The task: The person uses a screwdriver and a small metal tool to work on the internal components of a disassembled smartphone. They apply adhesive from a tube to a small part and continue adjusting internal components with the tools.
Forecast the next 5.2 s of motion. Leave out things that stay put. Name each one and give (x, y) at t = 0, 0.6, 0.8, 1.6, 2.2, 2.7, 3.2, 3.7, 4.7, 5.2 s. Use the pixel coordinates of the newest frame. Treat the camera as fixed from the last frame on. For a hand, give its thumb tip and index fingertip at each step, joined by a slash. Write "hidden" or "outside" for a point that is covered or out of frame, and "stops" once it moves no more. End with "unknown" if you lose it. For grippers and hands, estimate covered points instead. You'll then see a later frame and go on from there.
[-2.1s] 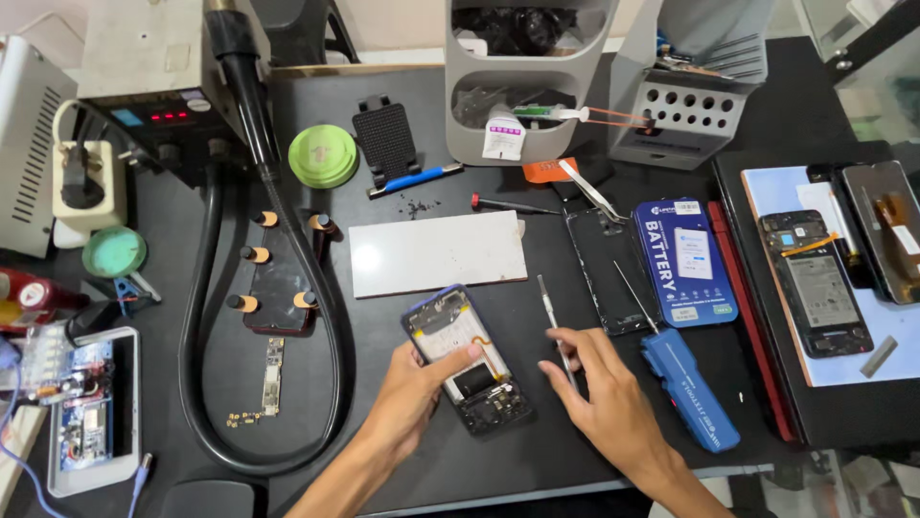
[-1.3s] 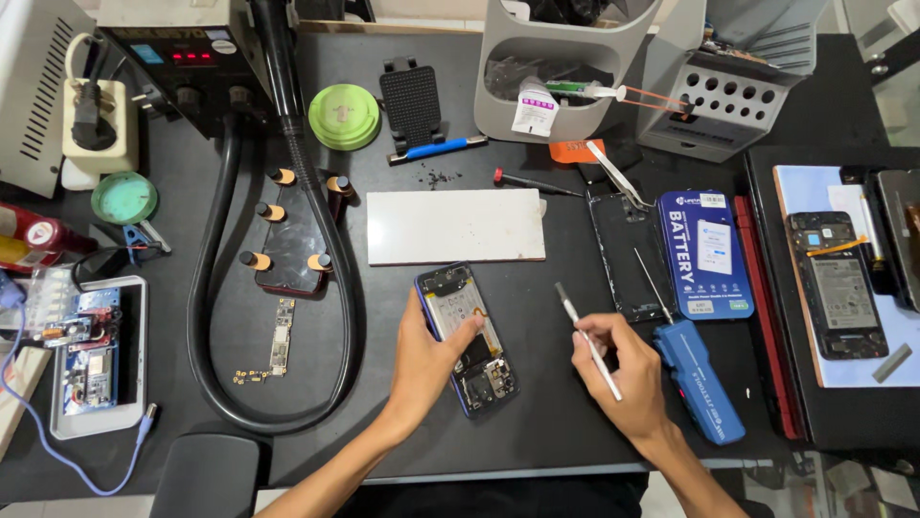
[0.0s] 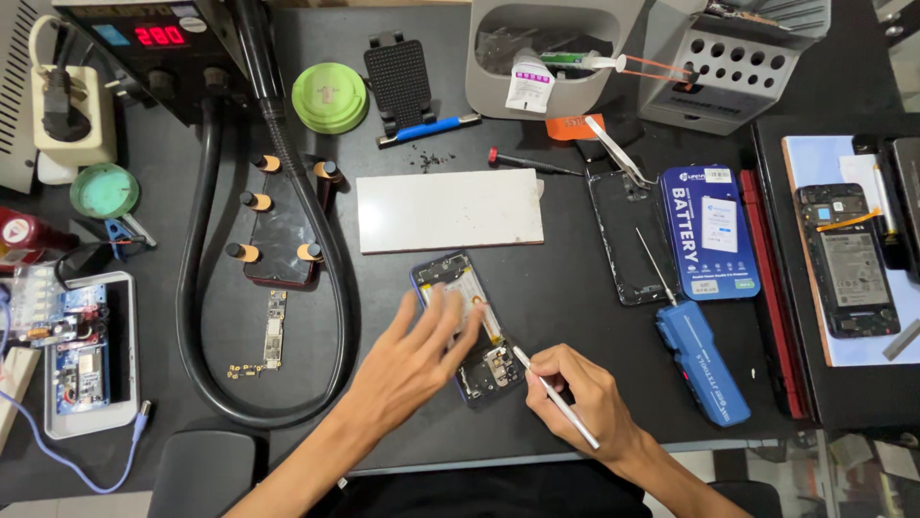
slim silver craft knife: (553, 396) (542, 386) (547, 394) (521, 351) (530, 352) (531, 361) (529, 360) (530, 360) (528, 352) (524, 343)
left hand: (440, 348)/(467, 303) (449, 354)/(478, 303) (448, 351)/(475, 301) (453, 355)/(478, 309) (450, 357)/(477, 307) (459, 367)/(480, 318) (459, 364)/(479, 317) stops
right hand: (529, 381)/(540, 373) (522, 373)/(534, 369) (522, 374)/(533, 370) (503, 336)/(513, 331) (510, 334)/(520, 332) (508, 342)/(511, 326) (505, 341)/(509, 331) (505, 339)/(511, 333) (501, 331)/(508, 326) (502, 330)/(507, 324)

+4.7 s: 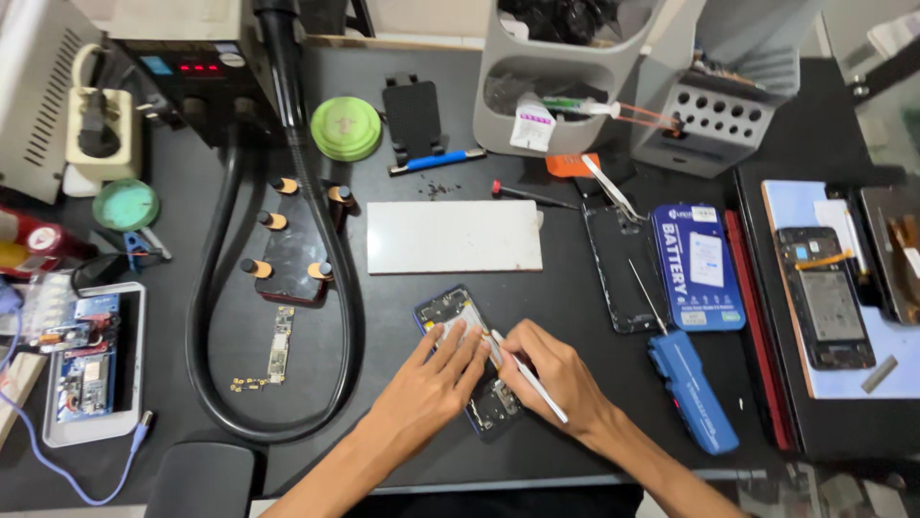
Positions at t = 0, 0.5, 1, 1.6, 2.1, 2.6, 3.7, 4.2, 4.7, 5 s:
opened blue smartphone: (470, 360) (469, 359) (469, 361) (471, 360) (470, 358) (479, 360) (557, 370) (480, 302) (451, 285) (455, 291)
slim silver craft knife: (528, 374) (523, 365) (524, 368) (514, 346) (515, 339) (558, 333) (547, 305) stops
blue electric glue remover tool: (693, 391) (693, 391) (693, 391) (693, 391) (693, 391) (693, 391) (693, 391) (679, 370) (635, 397) (550, 367)
left hand: (456, 382)/(480, 336) (455, 382)/(479, 336) (453, 382)/(478, 336) (458, 385)/(478, 339) (459, 384)/(479, 340) (456, 388)/(493, 345) (536, 367)/(536, 310) (464, 275)/(497, 257) (393, 240)/(485, 258) (405, 248)/(487, 266)
right hand: (501, 353)/(509, 349) (502, 353)/(507, 347) (499, 348)/(506, 343) (489, 332)/(496, 326) (489, 326)/(496, 321) (546, 328)/(542, 307) (585, 356)/(574, 356) (642, 369)/(696, 322) (636, 380)/(595, 357) (517, 390)/(521, 335)

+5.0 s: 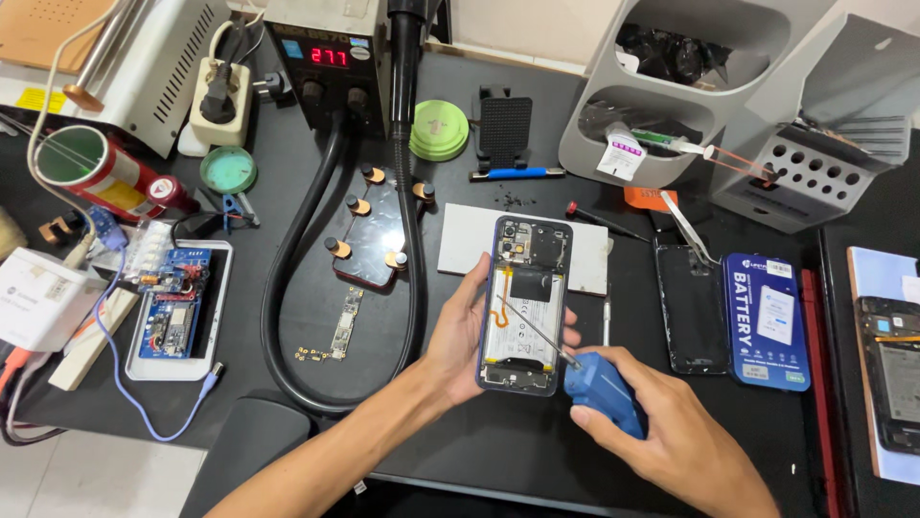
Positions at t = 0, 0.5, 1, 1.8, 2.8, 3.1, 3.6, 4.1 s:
opened blue smartphone: (525, 307) (530, 316) (536, 324) (522, 306) (508, 291) (508, 296) (503, 295) (498, 290)
blue electric glue remover tool: (607, 399) (614, 391) (609, 387) (589, 403) (567, 413) (566, 415) (555, 413) (551, 418)
left hand: (483, 257)/(561, 288) (497, 267)/(564, 287) (506, 274)/(574, 303) (489, 260)/(559, 287) (469, 247)/(539, 263) (466, 255)/(535, 267) (462, 254)/(533, 265) (457, 249)/(528, 260)
right hand: (573, 415)/(581, 362) (577, 397)/(601, 352) (571, 392)/(599, 350) (559, 413)/(584, 368) (542, 428)/(567, 374) (539, 427)/(566, 377) (536, 426)/(559, 377) (534, 433)/(557, 385)

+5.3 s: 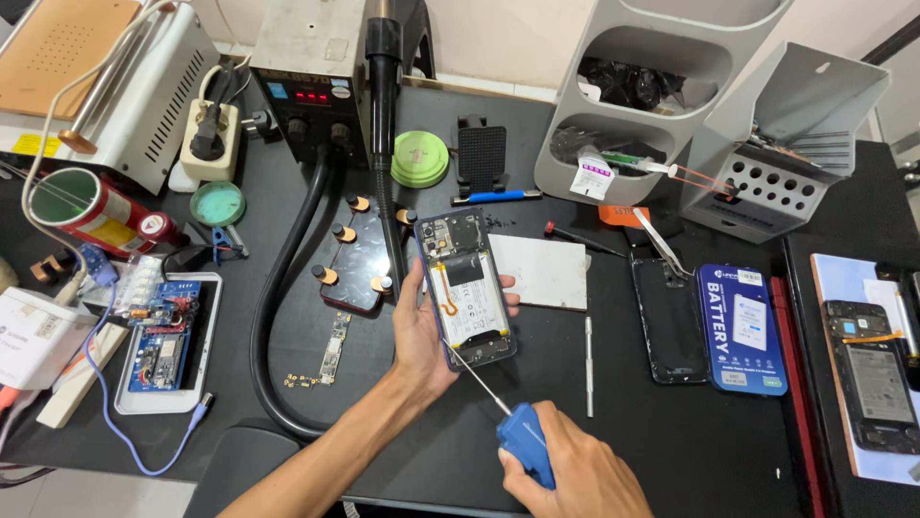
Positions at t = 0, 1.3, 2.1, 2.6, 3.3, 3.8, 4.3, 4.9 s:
opened blue smartphone: (466, 289) (476, 285) (482, 285) (486, 290) (491, 296) (493, 292) (491, 293) (509, 348)
blue electric glue remover tool: (528, 446) (629, 406) (623, 411) (622, 413) (613, 416) (586, 405) (615, 416) (671, 415)
left hand: (414, 262)/(493, 263) (431, 236)/(510, 257) (449, 234)/(522, 257) (452, 234)/(524, 262) (458, 241)/(531, 268) (453, 246)/(525, 267) (446, 247)/(526, 271) (521, 336)/(528, 328)
right hand: (509, 460)/(530, 420) (603, 433)/(601, 358) (603, 439)/(596, 371) (598, 441)/(591, 373) (590, 442)/(582, 379) (565, 434)/(561, 371) (598, 448)/(584, 383) (642, 405)/(678, 381)

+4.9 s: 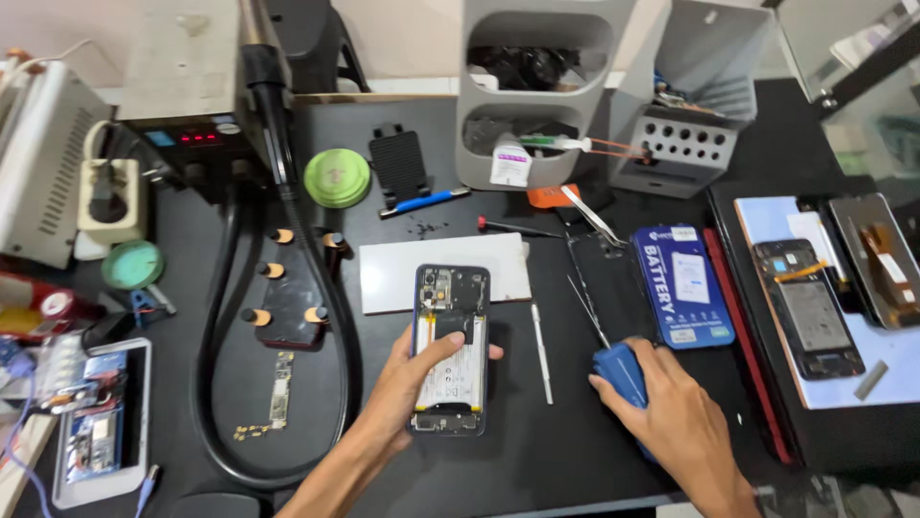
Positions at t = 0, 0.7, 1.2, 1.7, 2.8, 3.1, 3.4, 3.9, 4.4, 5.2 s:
opened blue smartphone: (450, 350) (494, 380) (495, 387) (478, 371) (463, 356) (469, 362) (479, 361) (470, 367) (460, 371) (456, 373)
slim silver craft knife: (542, 351) (549, 342) (564, 332) (559, 358) stops
blue electric glue remover tool: (627, 383) (636, 405) stops
black screwdriver with red cap: (517, 229) (517, 229) (517, 229) (517, 229) (511, 215) (536, 243) (580, 323) (567, 333) (539, 329) (511, 338)
left hand: (458, 336)/(468, 326) (504, 379)/(504, 344) (491, 399)/(484, 360) (458, 389)/(463, 375) (434, 385)/(406, 327) (452, 400)/(420, 318) (485, 418)/(487, 348) (511, 409)/(514, 349) (503, 411)/(498, 348) (502, 407)/(505, 351)
right hand: (592, 379)/(625, 349) (549, 393)/(553, 357) (550, 377)/(554, 354) (480, 428)/(498, 340) (525, 228)/(514, 204) (515, 255)/(518, 235) (563, 337)/(561, 324) (560, 349)/(557, 324) (534, 345)/(533, 321) (513, 334)/(520, 318)

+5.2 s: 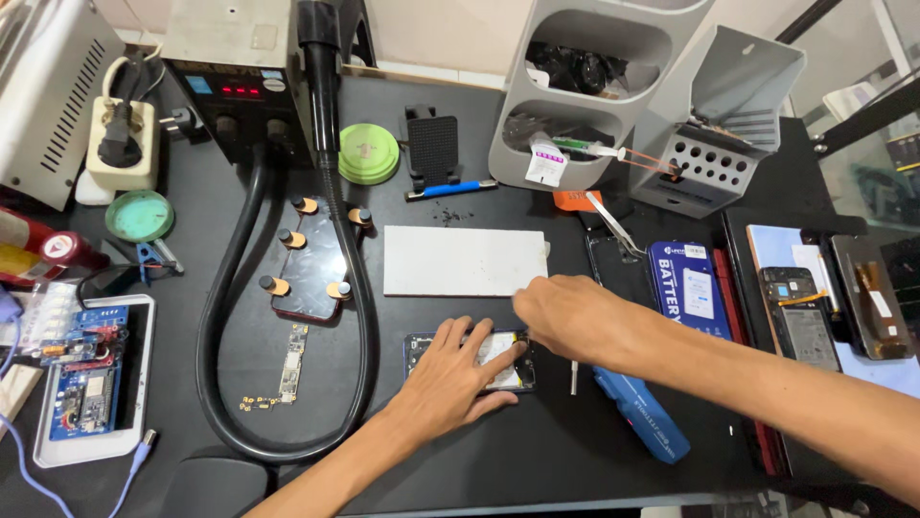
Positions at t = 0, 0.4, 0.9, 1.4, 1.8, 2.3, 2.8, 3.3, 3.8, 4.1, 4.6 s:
opened blue smartphone: (469, 363) (468, 362) (469, 365) (468, 364) (475, 364) (478, 363) (472, 372) (540, 420) (576, 449) (572, 446) (511, 412)
black screwdriver with red cap: (526, 332) hidden hidden hidden hidden (607, 308) (654, 309) (701, 364) (723, 460) (692, 439) (582, 308)
left hand: (512, 400)/(520, 345) (510, 400)/(518, 343) (515, 405)/(519, 346) (513, 398)/(514, 347) (500, 354)/(500, 334) (507, 344)/(507, 319) (522, 401)/(507, 331) (571, 403)/(562, 372) (603, 445)/(592, 410) (599, 433)/(593, 400) (548, 373)/(544, 351)
right hand: (529, 328)/(536, 314) (537, 326)/(518, 283) (529, 343)/(539, 301) (534, 327)/(552, 321) (540, 327)/(522, 290) (588, 319)/(590, 287) (659, 313)/(637, 303) (677, 376)/(690, 347) (676, 485)/(700, 432) (644, 420)/(681, 410) (557, 336)/(599, 290)

